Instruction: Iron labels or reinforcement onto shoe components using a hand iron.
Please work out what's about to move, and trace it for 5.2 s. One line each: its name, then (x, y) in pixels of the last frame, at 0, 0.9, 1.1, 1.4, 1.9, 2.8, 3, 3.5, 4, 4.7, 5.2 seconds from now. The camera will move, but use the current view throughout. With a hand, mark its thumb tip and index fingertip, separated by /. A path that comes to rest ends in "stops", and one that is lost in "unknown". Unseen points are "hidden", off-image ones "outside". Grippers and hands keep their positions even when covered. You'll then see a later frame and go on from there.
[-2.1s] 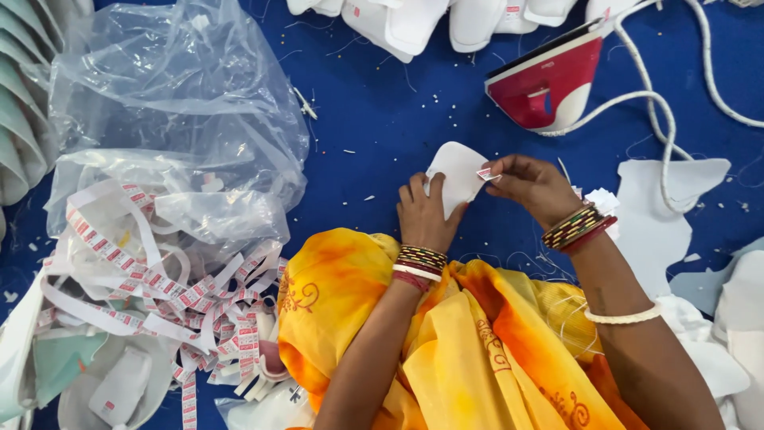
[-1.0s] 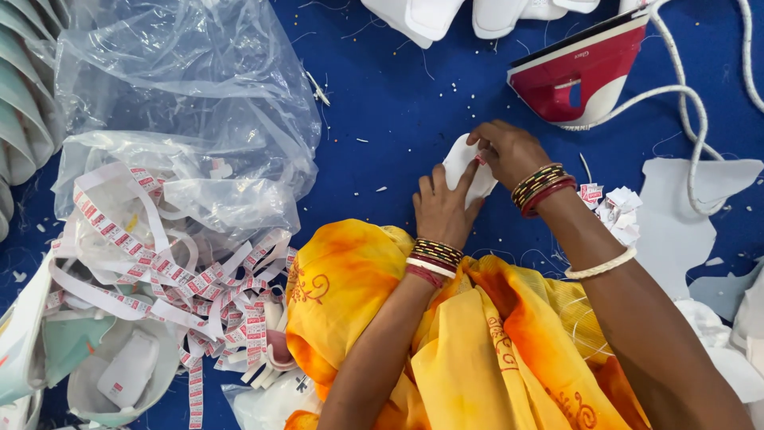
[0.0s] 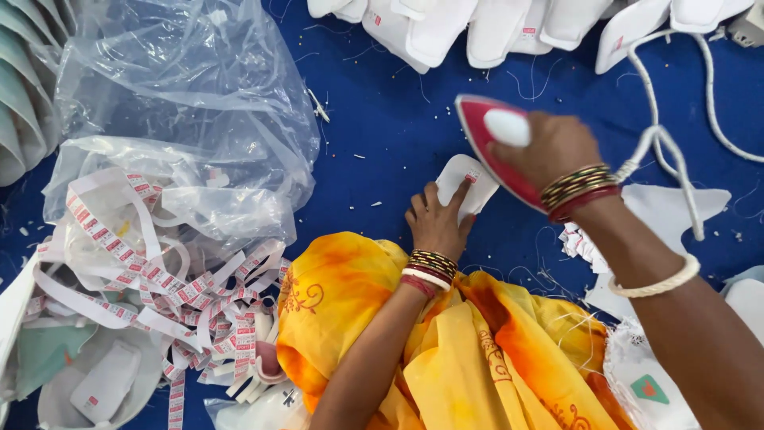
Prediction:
red and white hand iron: (516, 153) (493, 175) (491, 171) (491, 185) (562, 83) (562, 100) stops
white shoe tongue piece: (466, 185) (459, 201) (460, 203) (457, 206) outside hidden hidden hidden hidden hidden hidden
white shoe tongue piece: hidden hidden hidden hidden hidden (671, 394) (690, 402) (469, 201) (468, 190) (457, 184) (454, 183)
small red-printed label: hidden hidden hidden hidden hidden hidden hidden hidden (566, 202) (471, 171) (466, 173)
left hand: (469, 218)/(468, 180) (467, 223)/(440, 185) (459, 217)/(438, 187) (451, 220)/(431, 190) outside (456, 219)/(458, 205) (457, 220)/(459, 206) (453, 206)/(449, 195) (463, 215)/(460, 193) (454, 207)/(461, 175) (453, 209)/(462, 174)
right hand: (491, 150)/(528, 130) (456, 175)/(489, 162) (458, 161)/(490, 154) (464, 167)/(493, 163) (550, 115)/(568, 103) (658, 379)/(693, 348) (700, 378)/(729, 360) (546, 213)/(544, 201) (567, 203)/(577, 205) (473, 170)/(481, 170) (472, 169)/(480, 171)

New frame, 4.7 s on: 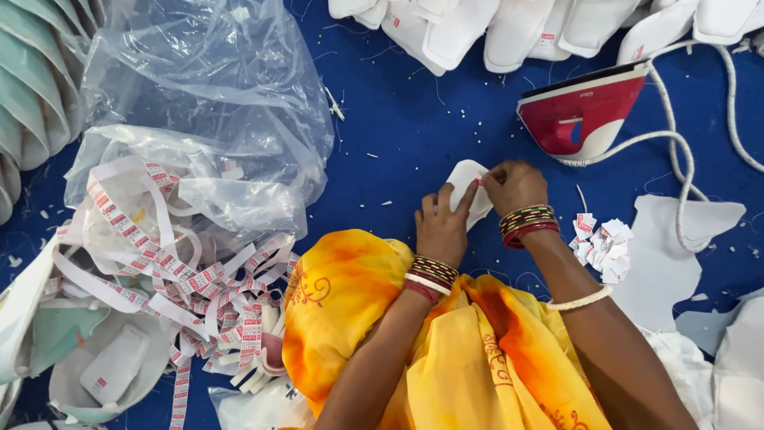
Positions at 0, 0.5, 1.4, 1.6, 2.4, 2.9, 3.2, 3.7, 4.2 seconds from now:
red and white hand iron: (581, 116) (581, 116) (530, 157) (514, 173) (502, 172) (498, 179) (566, 87) (611, 115) (611, 115)
small red-printed label: (483, 178) (478, 180) (475, 178) hidden hidden hidden (469, 158) hidden hidden
left hand: (464, 214)/(474, 182) (463, 215)/(475, 181) (464, 215)/(471, 179) (466, 215)/(473, 176) (468, 215)/(455, 193) (467, 215)/(444, 188) (455, 199)/(438, 172) (500, 83)/(494, 68) (453, 210)/(457, 196)
right hand: (486, 177)/(494, 178) (485, 176)/(493, 179) (502, 151)/(536, 139) (478, 173)/(514, 158) (472, 164)/(505, 154) (468, 175)/(498, 159) (561, 129)/(587, 106) (632, 189)/(681, 158) (759, 288)/outside

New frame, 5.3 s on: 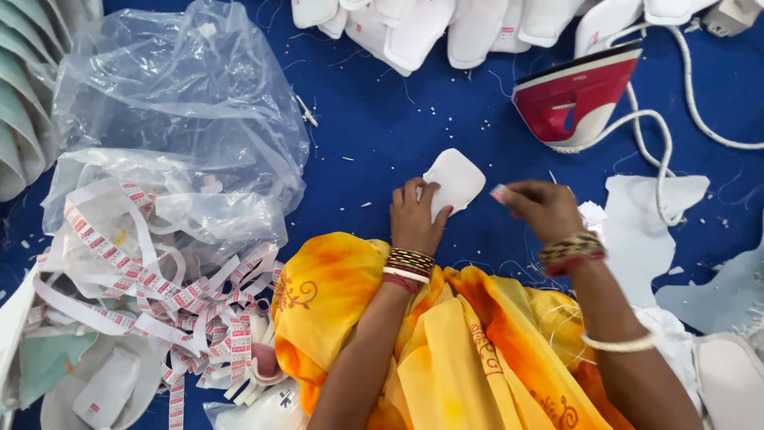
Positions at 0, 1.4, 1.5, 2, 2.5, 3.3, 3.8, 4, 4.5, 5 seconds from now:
red and white hand iron: (575, 100) (492, 161) (489, 158) (477, 181) (480, 184) (557, 92) stops
white shoe tongue piece: (451, 183) (447, 180) (448, 179) (442, 195) (441, 195) outside hidden hidden hidden hidden
white shoe tongue piece: hidden hidden hidden hidden hidden hidden (741, 360) (616, 271) (443, 183) (444, 173)
small red-printed label: hidden hidden hidden hidden hidden hidden hidden hidden (570, 193) (465, 175)
left hand: (449, 207)/(437, 183) (446, 207)/(453, 169) (447, 207)/(452, 172) (448, 210)/(430, 183) (448, 213)/(428, 185) outside (456, 214)/(455, 196) (490, 245)/(483, 206) (437, 205)/(408, 175) (447, 204)/(436, 176)
right hand: (500, 194)/(505, 190) (457, 161)/(489, 145) (453, 159)/(485, 146) (447, 177)/(479, 168) (451, 175)/(481, 169) (538, 134)/(565, 116) (699, 310)/(695, 294) (632, 258)/(604, 238) (567, 194)/(578, 182) (467, 175)/(466, 172)

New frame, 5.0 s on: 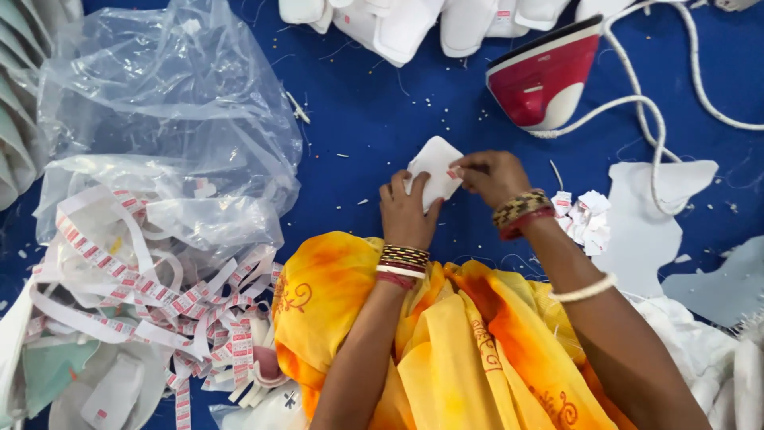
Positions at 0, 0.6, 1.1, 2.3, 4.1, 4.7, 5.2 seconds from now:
red and white hand iron: (543, 81) (543, 81) (519, 72) (456, 150) (555, 84) stops
small red-printed label: (455, 172) (443, 161) (444, 161) hidden hidden hidden hidden
left hand: (439, 202)/(426, 174) (437, 202)/(439, 164) (437, 204)/(439, 166) (430, 208)/(415, 174) (442, 202)/(440, 187) (434, 195)/(429, 179) (441, 196)/(416, 165)
right hand: (457, 172)/(457, 168) (456, 157)/(461, 152) (511, 86)/(522, 77) (421, 140)/(458, 133) unknown

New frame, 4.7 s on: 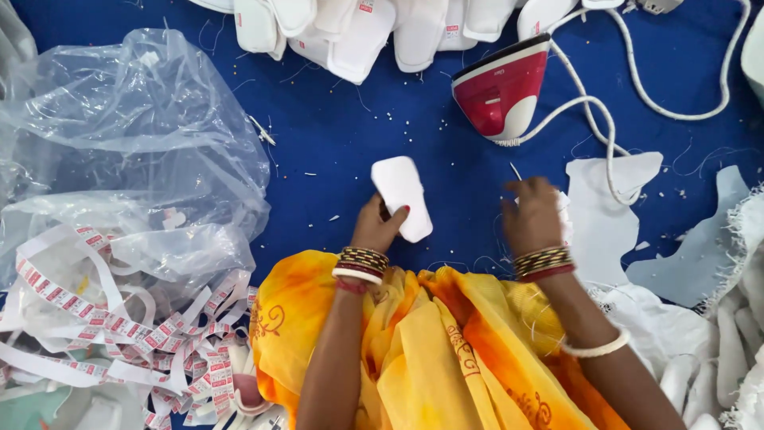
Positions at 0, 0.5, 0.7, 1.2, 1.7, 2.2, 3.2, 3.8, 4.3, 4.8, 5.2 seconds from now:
red and white hand iron: (501, 91) (501, 91) (501, 91) (501, 91) (494, 79) (444, 159) (432, 172) (467, 94) (496, 98) stops
white shoe tongue piece: (401, 197) (409, 194) (413, 194) (409, 188) (415, 188) (410, 187) (414, 206) (403, 171) hidden hidden hidden
small red-printed label: hidden (516, 201) (440, 190) (415, 176) (417, 177) hidden hidden (409, 147) hidden hidden hidden
left hand: (406, 208)/(400, 193) (412, 209)/(385, 181) (418, 216)/(409, 194) (418, 220)/(412, 178) (419, 221)/(410, 180) (417, 219)/(407, 178) (416, 216)/(394, 199) (403, 190)/(385, 173) (396, 131)/(388, 108) (427, 212)/(426, 195) (415, 230)/(408, 188)
right hand: (500, 204)/(503, 187) (519, 198)/(522, 195) (442, 188)/(445, 183) (423, 170)/(428, 166) (494, 104)/(507, 86) (416, 175)/(443, 152) (395, 175)/(422, 158) (461, 129)/(484, 111) (570, 194)/(583, 180) unknown

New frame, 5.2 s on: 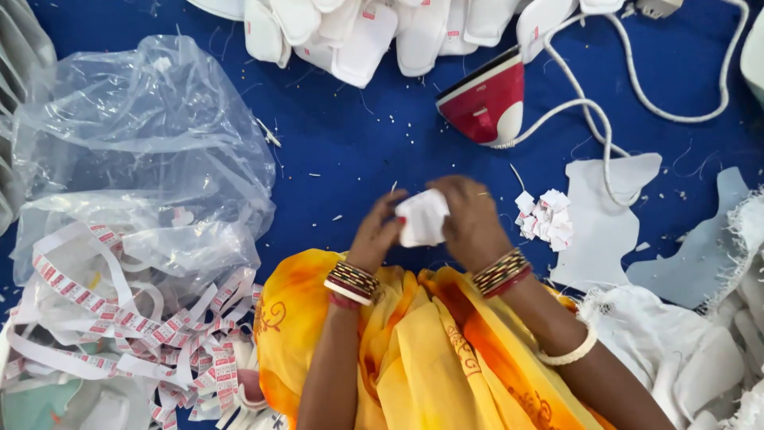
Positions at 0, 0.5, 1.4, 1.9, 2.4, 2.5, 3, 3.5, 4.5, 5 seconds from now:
red and white hand iron: (485, 102) (485, 102) (485, 102) (485, 102) (451, 163) (449, 170) (439, 162) (426, 176) (501, 107) (510, 99)
white shoe tongue piece: (423, 219) (417, 200) (409, 196) (415, 195) (414, 195) (412, 194) (410, 199) (408, 210) (375, 7) hidden
left hand: (412, 237)/(405, 196) (409, 217)/(386, 194) (424, 218)/(409, 192) (423, 216)/(414, 192) (422, 218)/(413, 191) (422, 217)/(413, 189) (416, 227)/(405, 201) (417, 230)/(386, 196) (368, 40)/(334, 12) (410, 209)/(403, 188)
right hand: (452, 227)/(436, 196) (533, 201)/(536, 200) (420, 183)/(422, 178) (474, 159)/(518, 140) (420, 164)/(454, 149) (412, 177)/(446, 162) (402, 156)/(435, 148) (389, 172)/(423, 162) (488, 140)/(506, 116) (675, 281)/(684, 274)

